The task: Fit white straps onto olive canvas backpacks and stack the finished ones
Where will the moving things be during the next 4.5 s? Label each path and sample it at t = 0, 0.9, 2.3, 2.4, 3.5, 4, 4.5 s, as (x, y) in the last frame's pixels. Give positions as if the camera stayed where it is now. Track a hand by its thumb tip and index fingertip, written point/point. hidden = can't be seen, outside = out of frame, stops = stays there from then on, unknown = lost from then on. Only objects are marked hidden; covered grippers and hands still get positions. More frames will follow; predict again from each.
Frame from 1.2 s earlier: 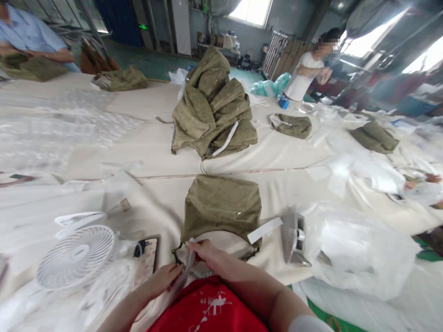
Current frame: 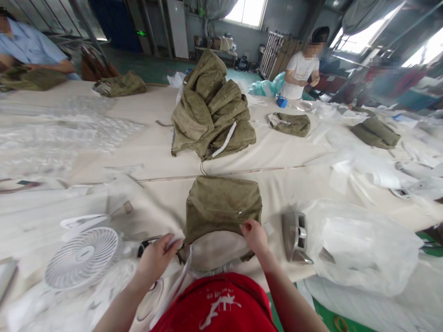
olive canvas backpack: (223, 208) (231, 167) (208, 207) stops
long white strip: (177, 240) hidden (188, 238) (189, 240) (200, 239) (203, 234) (213, 227)
left hand: (180, 242)/(176, 249) (160, 240)/(157, 247) (190, 241)/(186, 248) (190, 243)/(186, 252) (199, 241)/(192, 252) (206, 235)/(198, 245) (216, 224)/(213, 232)
right hand: (242, 228)/(244, 228) (221, 191)/(228, 185) (210, 238)/(210, 237) (215, 228)/(215, 227) (219, 223)/(218, 230) (218, 229)/(217, 228) (223, 228)/(222, 222)

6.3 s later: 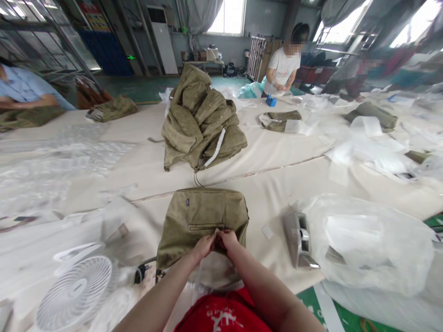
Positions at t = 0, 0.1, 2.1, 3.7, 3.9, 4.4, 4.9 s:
left hand: (217, 233)/(216, 247) (218, 234)/(216, 247) (218, 237)/(217, 244) (212, 231)/(209, 242) (213, 231)/(209, 244) unknown
right hand: (215, 230)/(218, 238) (217, 234)/(220, 241) (297, 287)/(299, 299) (217, 244)/(216, 250) (218, 235)/(214, 246) (207, 243)/(210, 249) (210, 237)/(212, 244)

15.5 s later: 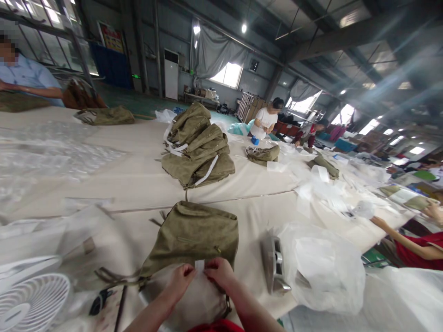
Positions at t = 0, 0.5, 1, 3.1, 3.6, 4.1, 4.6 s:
olive canvas backpack: (194, 240) (195, 244) (197, 249) (193, 257) stops
short white strip: (199, 267) (191, 266) (181, 265) (211, 263) stops

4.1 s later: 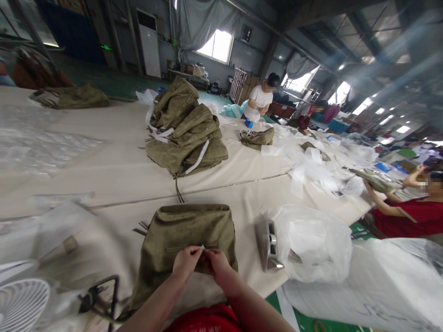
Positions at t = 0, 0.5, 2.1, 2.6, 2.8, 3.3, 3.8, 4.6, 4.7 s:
olive canvas backpack: (187, 245) (186, 245) (189, 232) (189, 233) (190, 233) (187, 247) (185, 245) stops
left hand: (201, 249)/(202, 250) (193, 263)/(204, 252) (203, 256)/(201, 253) (202, 254)/(201, 253) (204, 255)/(203, 254) (198, 255)/(201, 248) stops
right hand: (203, 251)/(204, 257) (204, 250)/(205, 256) (278, 258)/(277, 261) (281, 270)/(280, 276) (279, 274)/(280, 280) (237, 261)/(239, 266) (205, 255)/(205, 260) stops

